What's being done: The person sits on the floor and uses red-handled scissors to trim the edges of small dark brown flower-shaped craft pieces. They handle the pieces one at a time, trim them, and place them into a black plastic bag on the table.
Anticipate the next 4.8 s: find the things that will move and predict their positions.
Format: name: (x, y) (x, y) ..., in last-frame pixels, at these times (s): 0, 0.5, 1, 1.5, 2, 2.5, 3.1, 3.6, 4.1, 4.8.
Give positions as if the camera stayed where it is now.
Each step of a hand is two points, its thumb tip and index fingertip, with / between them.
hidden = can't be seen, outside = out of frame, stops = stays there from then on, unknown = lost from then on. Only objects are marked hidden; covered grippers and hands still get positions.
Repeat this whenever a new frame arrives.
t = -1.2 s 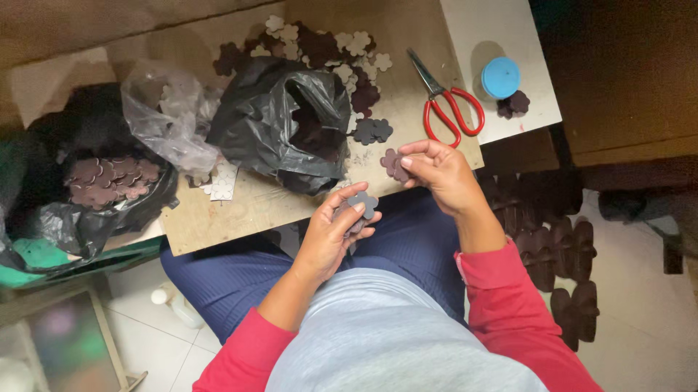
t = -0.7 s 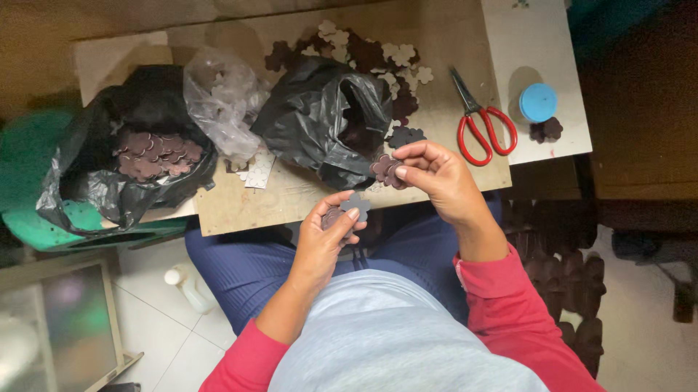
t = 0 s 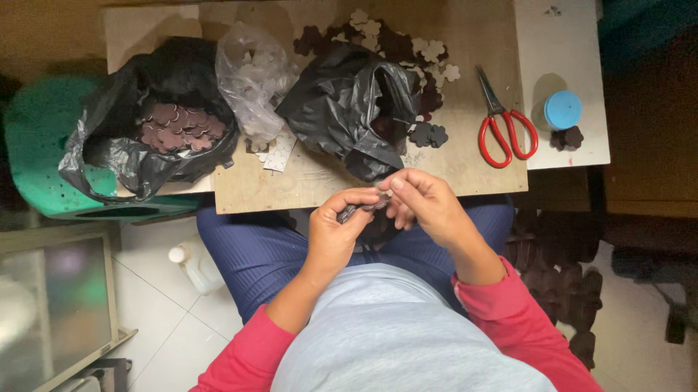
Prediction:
brown flower pieces: hidden (391, 206) (392, 210) (397, 181) (403, 152) (408, 122) hidden hidden hidden hidden
left hand: (370, 209)/(375, 198) (348, 211)/(358, 172) (362, 205)/(367, 180) (353, 202)/(371, 179) (351, 199)/(368, 177) (362, 204)/(367, 182) (360, 198)/(369, 184) (367, 205)/(370, 189) (357, 205)/(357, 172) (363, 205)/(365, 173)
right hand: (395, 182)/(381, 187) (401, 209)/(400, 186) (398, 213)/(396, 195) (374, 224)/(376, 192) (373, 222)/(379, 200) (408, 130)/(421, 116) (398, 200)/(407, 174) (384, 210)/(390, 195) (390, 156)/(402, 133) (388, 217)/(387, 193)

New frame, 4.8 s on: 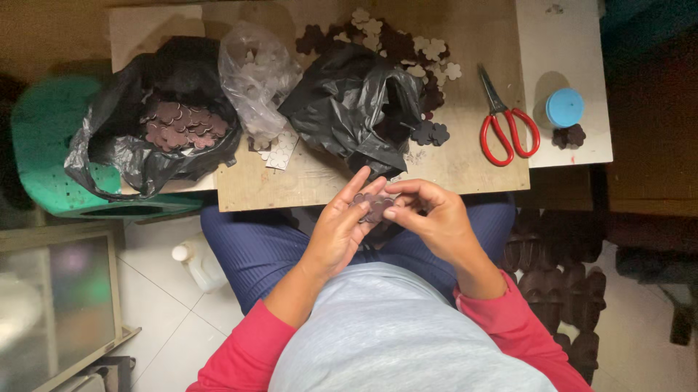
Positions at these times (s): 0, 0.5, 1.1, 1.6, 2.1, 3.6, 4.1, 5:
stack of brown flower pieces: (372, 207) (360, 207) (362, 203) (377, 203) (386, 198) (379, 208) (375, 211) (375, 198)
left hand: (364, 202)/(366, 170) (352, 186)/(365, 176) (359, 202)/(363, 183) (374, 203)/(377, 193) (380, 198)/(385, 182) (374, 204)/(380, 191) (372, 207)/(378, 195) (368, 197)/(372, 187)
right hand: (390, 214)/(388, 190) (393, 201)/(399, 190) (455, 109)/(459, 100) (435, 150)/(441, 131) (448, 145)/(449, 134) (429, 129)/(427, 110) (421, 149)/(436, 134) (387, 206)/(397, 181)

